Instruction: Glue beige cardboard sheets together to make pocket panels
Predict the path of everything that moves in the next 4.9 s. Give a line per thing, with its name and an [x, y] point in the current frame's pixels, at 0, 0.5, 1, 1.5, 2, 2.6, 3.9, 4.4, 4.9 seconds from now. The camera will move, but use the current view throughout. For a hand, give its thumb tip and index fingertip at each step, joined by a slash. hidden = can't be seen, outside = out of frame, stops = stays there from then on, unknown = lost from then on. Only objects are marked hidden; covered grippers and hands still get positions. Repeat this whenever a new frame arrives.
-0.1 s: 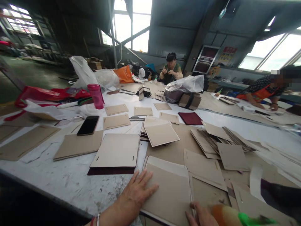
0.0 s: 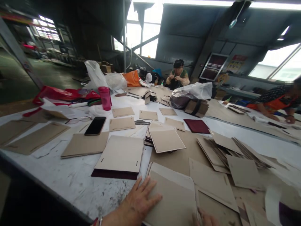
cream slotted panel: [121, 154] [121, 154] [121, 154] [123, 154] [123, 153] [148, 195] [180, 187] stops
beige cardboard sheet: [213, 183] [213, 183] [213, 183] [213, 183] [213, 183] [213, 183] [216, 183] [223, 188] [231, 195]
left hand: [146, 206]/[161, 197] [155, 201]/[160, 192] [110, 156]/[113, 151] [119, 172]/[121, 151] [116, 170]/[121, 158] outside/[149, 221] unknown

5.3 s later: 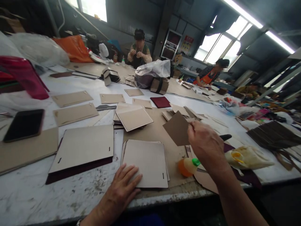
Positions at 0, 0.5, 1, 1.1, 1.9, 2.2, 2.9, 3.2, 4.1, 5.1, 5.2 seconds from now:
beige cardboard sheet: [179, 129] [155, 178] [153, 161] [151, 155] [145, 163] [146, 160] [145, 164] stops
left hand: [137, 185]/[143, 177] [128, 179]/[131, 163] [117, 160]/[117, 149] [117, 158]/[115, 148] [127, 161]/[123, 156] [127, 157]/[124, 152] [126, 163]/[125, 157] stops

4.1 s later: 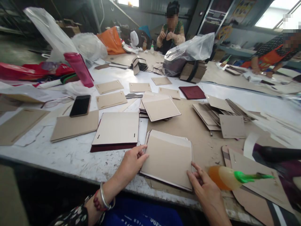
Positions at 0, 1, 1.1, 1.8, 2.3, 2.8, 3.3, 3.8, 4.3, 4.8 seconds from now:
left hand: [148, 154]/[148, 147] [150, 154]/[147, 147] [150, 154]/[147, 147] [149, 155]/[148, 147] [149, 155]/[149, 148] [149, 156]/[149, 147] [150, 157]/[152, 151] stops

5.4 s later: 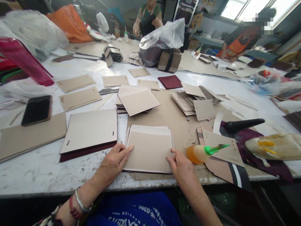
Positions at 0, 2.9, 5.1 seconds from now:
beige cardboard sheet: [149, 152] [145, 141] hidden
cream slotted panel: [91, 129] [73, 128] [154, 168]
beige cardboard sheet: [222, 146] hidden [231, 147]
left hand: [128, 153]/[134, 146] [117, 144]/[116, 133] unknown
right hand: [169, 157]/[169, 151] [152, 134]/[151, 127] [235, 157]/[237, 156]

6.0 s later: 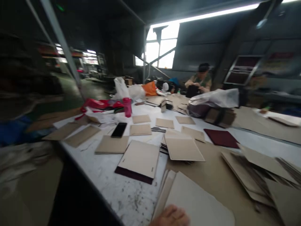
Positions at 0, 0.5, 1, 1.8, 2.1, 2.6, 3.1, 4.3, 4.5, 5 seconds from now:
beige cardboard sheet: hidden hidden hidden [206, 180] [217, 176] [199, 170] [204, 189] [195, 220] [194, 221] [193, 223]

